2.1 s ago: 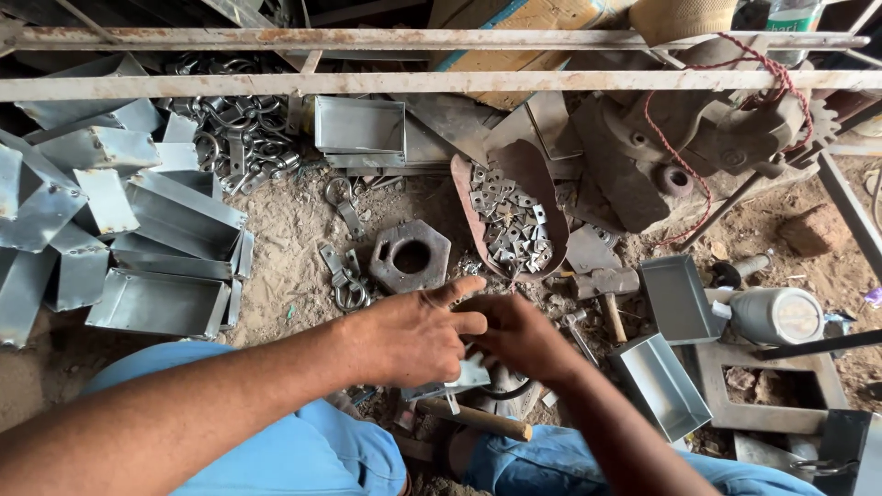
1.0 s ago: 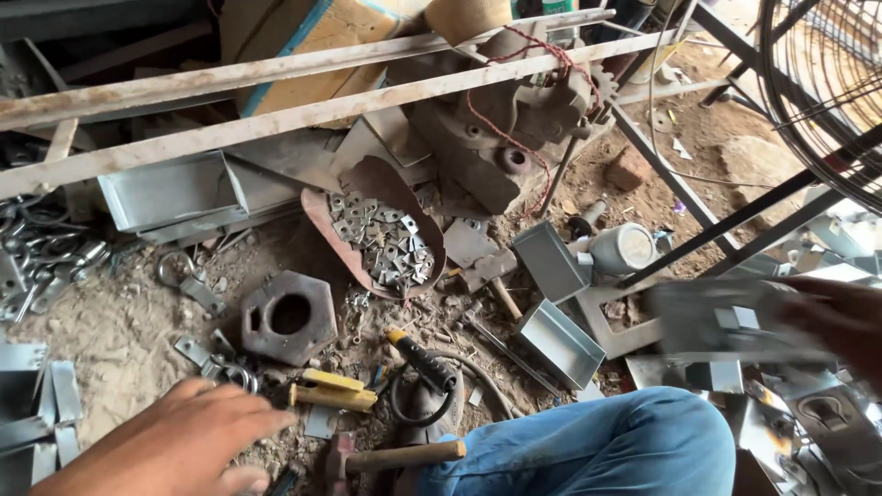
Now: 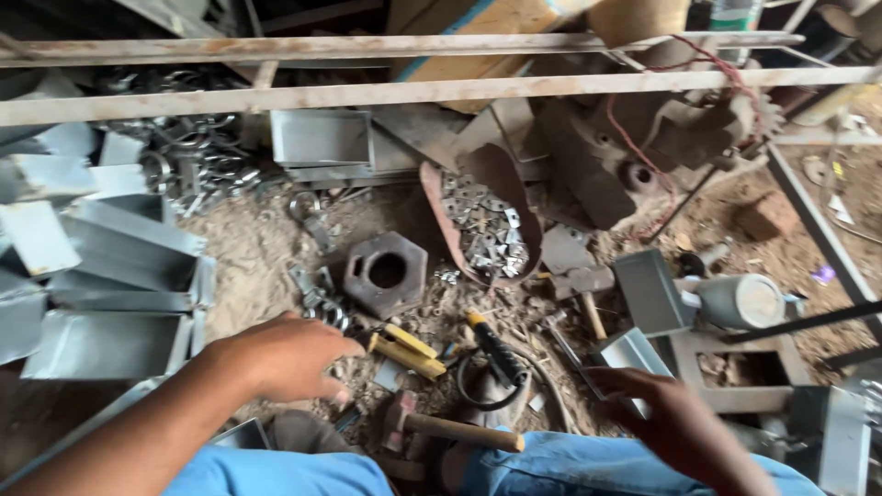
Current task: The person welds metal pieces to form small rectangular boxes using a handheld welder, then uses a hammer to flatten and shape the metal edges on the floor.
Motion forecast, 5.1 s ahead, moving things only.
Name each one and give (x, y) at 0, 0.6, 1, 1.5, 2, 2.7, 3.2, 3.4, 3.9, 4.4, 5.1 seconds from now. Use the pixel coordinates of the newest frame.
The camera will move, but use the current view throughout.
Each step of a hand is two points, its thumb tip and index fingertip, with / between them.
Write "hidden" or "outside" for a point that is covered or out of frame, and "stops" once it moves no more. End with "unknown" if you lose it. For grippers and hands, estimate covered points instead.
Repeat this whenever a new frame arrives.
open rectangular sheet-metal box: (108, 346) (108, 346) (85, 336) (109, 341) (171, 312) (378, 252) (381, 235) (376, 230) (384, 239) (384, 246) (384, 250)
small ball-peen hammer with metal handle: (568, 351) (568, 351) (568, 351) (568, 351) (568, 351) (568, 351) (568, 351) (568, 351) (568, 351) (553, 325) (452, 224)
left hand: (342, 400)/(357, 349) (280, 365)/(266, 354) (179, 333)/(152, 327) (166, 375)/(175, 379) (160, 302)/(160, 305) (346, 241)/(351, 246) (410, 251)/(374, 206) (405, 249)/(376, 209) (402, 253)/(384, 209) (401, 260)/(391, 215) (406, 268)/(385, 219)
right hand: (606, 409)/(589, 373) (491, 417)/(475, 387) (490, 415)/(475, 388) (494, 419)/(480, 394) (494, 421)/(476, 393) (490, 417)/(476, 395) (480, 427)/(468, 403) (439, 443)/(423, 415) (559, 335)/(566, 338) (566, 343)/(572, 349) (491, 265)/(487, 248)

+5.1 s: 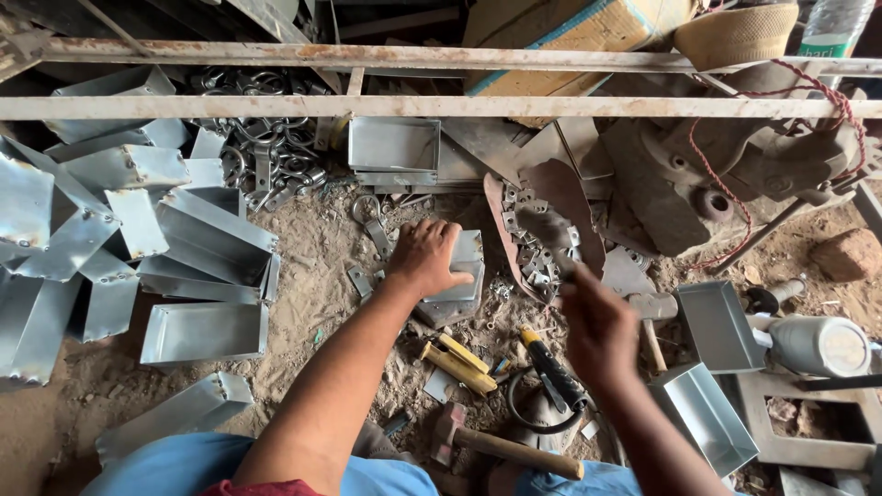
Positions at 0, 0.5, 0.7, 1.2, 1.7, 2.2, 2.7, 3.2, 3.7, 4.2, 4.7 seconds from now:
open rectangular sheet-metal box: (455, 265) (455, 267) (455, 266) (455, 267) (452, 278) (461, 238) (460, 235) stops
small ball-peen hammer with metal handle: (562, 255) (501, 233) (498, 232) (505, 230) (548, 281) (530, 302) (493, 264) (469, 261) (462, 271) (480, 264) (523, 285)
left hand: (467, 283)/(450, 230) (467, 282)/(451, 230) (467, 282)/(451, 230) (469, 282)/(455, 227) (471, 270)/(463, 255) (476, 286)/(462, 295) (470, 280)/(458, 287) (470, 278)/(461, 289) (473, 279)/(464, 285) (472, 279)/(457, 290) (471, 289)/(449, 288)
right hand: (567, 292)/(563, 274) (525, 260)/(519, 248) (514, 253)/(509, 241) (521, 255)/(516, 240) (555, 303)/(552, 291) (547, 343)/(543, 335) (519, 310)/(515, 296) (494, 295)/(492, 276) (492, 303)/(480, 276) (508, 304)/(501, 274) (529, 319)/(537, 279)

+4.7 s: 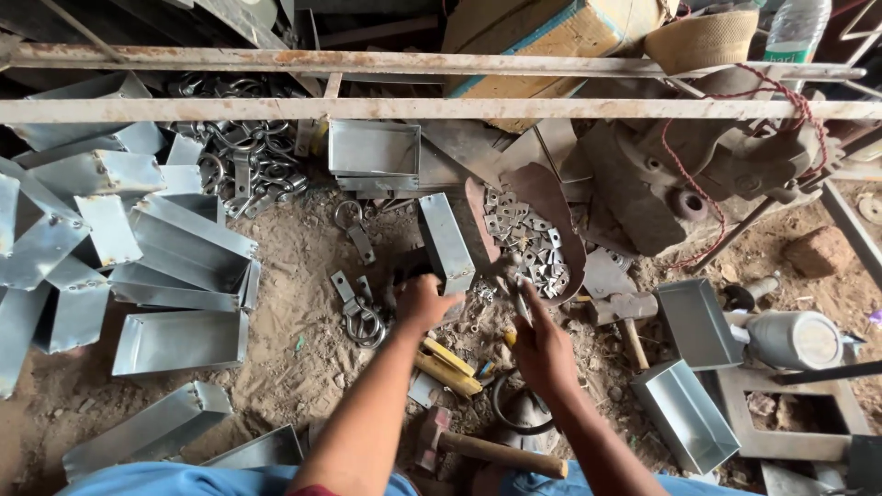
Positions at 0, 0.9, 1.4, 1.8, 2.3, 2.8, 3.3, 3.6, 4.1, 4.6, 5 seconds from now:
open rectangular sheet-metal box: (445, 242) (429, 275) (440, 278) (443, 283) (443, 282) (436, 278) (462, 268) (456, 269) (456, 260) stops
small ball-peen hammer with metal handle: (518, 293) (556, 311) (532, 285) (509, 272) (501, 269) (550, 304) (582, 249) (514, 283) (489, 288) (490, 282) (499, 281)
left hand: (462, 297)/(440, 296) (400, 270)/(412, 264) (447, 253)/(439, 257) (446, 262)/(438, 266) (447, 259)/(437, 268) (452, 290)/(458, 272) (471, 298)/(460, 297) (471, 297)/(457, 302) stops
right hand: (522, 325)/(528, 286) (555, 331)/(566, 297) (542, 322)/(538, 287) (514, 304)/(507, 274) (506, 294)/(495, 260) (550, 330)/(554, 294) (583, 310)/(595, 262) (524, 322)/(515, 283) (502, 320)/(488, 281) (504, 317)/(490, 285) (516, 324)/(506, 284)

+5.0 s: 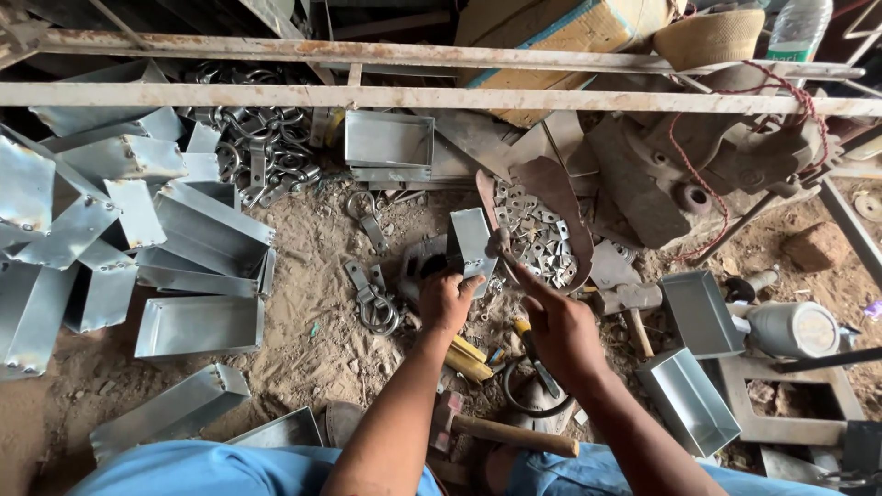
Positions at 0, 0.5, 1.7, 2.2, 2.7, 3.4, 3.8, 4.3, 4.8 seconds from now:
open rectangular sheet-metal box: (471, 244) (473, 245) (463, 248) (450, 256) (429, 274) (462, 263) stops
small ball-peen hammer with metal handle: (510, 262) (500, 274) (568, 302) (586, 331) (557, 306) (547, 247) (524, 259) (520, 255) (516, 266)
left hand: (482, 276)/(468, 286) (482, 278)/(469, 288) (470, 271)/(469, 265) (438, 241)/(437, 245) (428, 227)/(423, 243) (463, 206)/(453, 222) stops
right hand: (525, 303)/(516, 265) (506, 308)/(497, 273) (568, 339)/(578, 296) (582, 355)/(591, 317) (560, 337)/(564, 296) (543, 285)/(544, 244) (537, 290)/(523, 258) (537, 285)/(528, 251) (533, 309)/(520, 271)

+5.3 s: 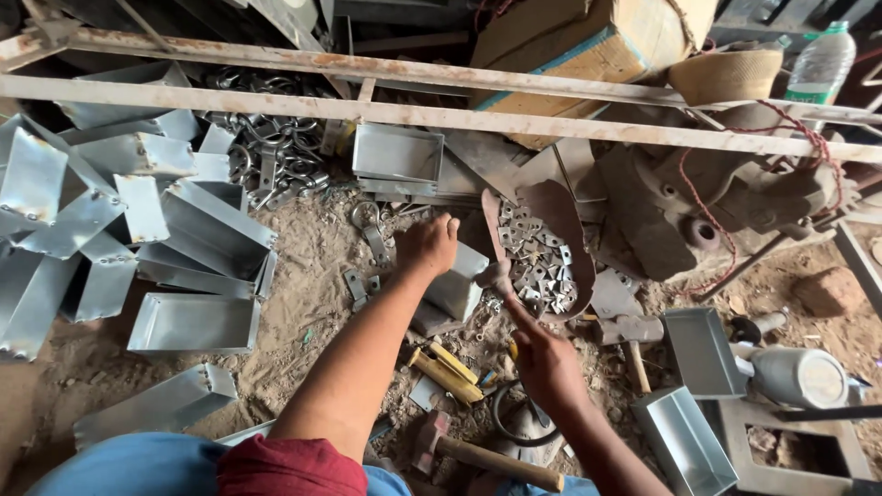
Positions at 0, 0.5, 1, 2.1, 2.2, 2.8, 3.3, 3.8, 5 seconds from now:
open rectangular sheet-metal box: (456, 280) (449, 268) (464, 254) (459, 252) (460, 252) (436, 280) (432, 294) (438, 290) (439, 289)
small ball-peen hammer with metal handle: (507, 293) (559, 337) (533, 335) (491, 294) (491, 301) (545, 338) (530, 301) (498, 312) (510, 291)
left hand: (458, 220)/(450, 227) (471, 240)/(456, 242) (478, 294)/(467, 294) (476, 300)/(462, 302) (474, 300)/(463, 305) (453, 286)/(404, 243) (410, 313)/(439, 267) (431, 318)/(438, 261) (437, 317)/(440, 261)
right hand: (516, 337)/(511, 299) (557, 365)/(567, 328) (532, 366)/(538, 326) (503, 332)/(495, 297) (500, 335)/(490, 303) (544, 360)/(550, 325) (532, 339)/(537, 299) (499, 335)/(487, 301) (512, 311)/(505, 279)

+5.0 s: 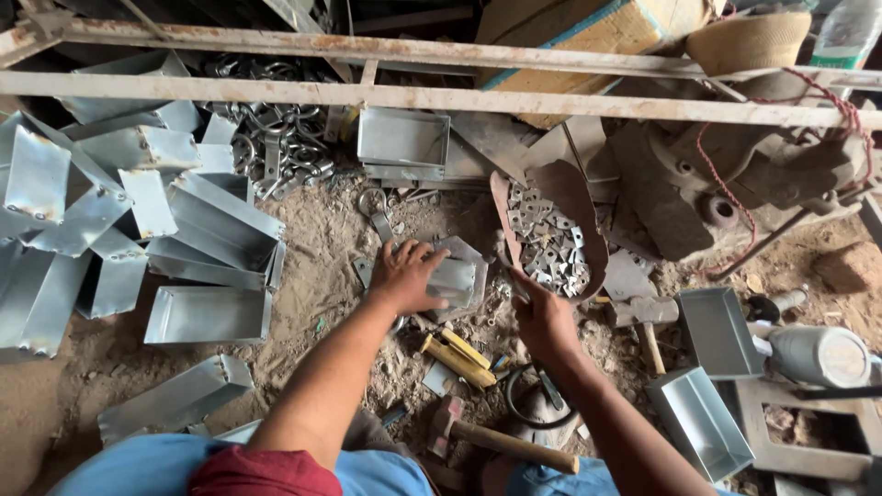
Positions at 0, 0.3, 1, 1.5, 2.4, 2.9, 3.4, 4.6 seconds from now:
open rectangular sheet-metal box: (444, 278) (448, 264) (466, 276) (458, 271) (457, 270) (453, 271) (440, 276) (457, 286)
small ball-peen hammer with metal handle: (517, 280) (544, 322) (570, 328) (564, 293) (510, 291) (509, 298) (552, 322) (504, 311)
left hand: (442, 307)/(444, 249) (443, 289)/(445, 267) (464, 246)/(461, 246) (444, 277)/(465, 250) (439, 277)/(462, 256) (435, 272)/(463, 251) (464, 266)/(431, 207) (470, 246)/(464, 247)
right hand: (519, 300)/(511, 268) (558, 363)/(554, 321) (576, 367)/(576, 326) (563, 333)/(571, 298) (520, 321)/(511, 289) (513, 325)/(508, 292) (553, 349)/(559, 315) (516, 345)/(507, 315)

